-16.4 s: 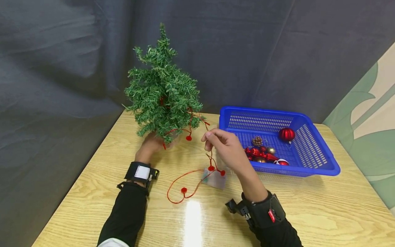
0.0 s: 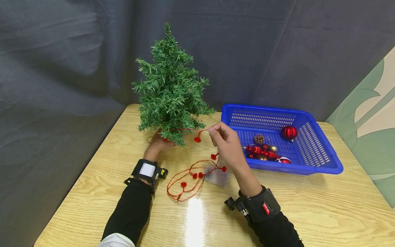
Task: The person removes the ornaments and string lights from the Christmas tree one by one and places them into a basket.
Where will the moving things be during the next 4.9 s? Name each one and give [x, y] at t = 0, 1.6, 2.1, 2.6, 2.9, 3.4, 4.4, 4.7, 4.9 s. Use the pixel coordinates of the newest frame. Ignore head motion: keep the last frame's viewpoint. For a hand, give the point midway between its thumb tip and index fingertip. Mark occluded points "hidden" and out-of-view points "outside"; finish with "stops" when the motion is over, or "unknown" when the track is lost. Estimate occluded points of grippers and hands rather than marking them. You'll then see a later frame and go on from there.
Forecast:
small green Christmas tree: [170, 93] [156, 89] [159, 88] [162, 88] stops
red string lights with battery box: [202, 172] [204, 173] [197, 174] [181, 181] [180, 181] [181, 182] [191, 179] stops
blue plastic basket: [276, 139] [276, 139] [276, 139] [276, 139] [276, 139] [276, 139] [269, 145] [266, 140] [264, 139]
left hand: [181, 133] [171, 133] unknown
right hand: [215, 133] [234, 126] [209, 163] [192, 182] [191, 182] [189, 190] [236, 163] [233, 154] [212, 161]

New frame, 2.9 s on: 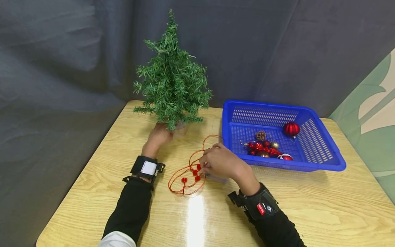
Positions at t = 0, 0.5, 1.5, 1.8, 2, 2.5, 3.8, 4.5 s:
red string lights with battery box: [196, 172] [196, 174] [206, 170] [206, 170] [206, 170] [200, 170] [214, 134] [209, 126]
blue plastic basket: [278, 136] [278, 136] [280, 127] [278, 122] stops
left hand: [176, 131] [181, 135] [210, 156] [209, 154] [207, 150] [211, 146] [225, 126] [219, 118]
right hand: [207, 172] [206, 179] [248, 149] [244, 140] [226, 149] [211, 168] [224, 128] [225, 111]

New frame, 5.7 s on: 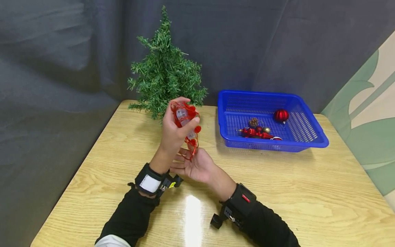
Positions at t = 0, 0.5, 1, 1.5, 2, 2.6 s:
red string lights with battery box: [187, 125] [196, 125] [206, 133] [212, 133] [240, 109] [255, 98]
left hand: [198, 109] [207, 117] [215, 132] [220, 130] [217, 130] [215, 129]
right hand: [186, 144] [213, 121] [205, 124] [218, 120] [245, 97] [259, 99]

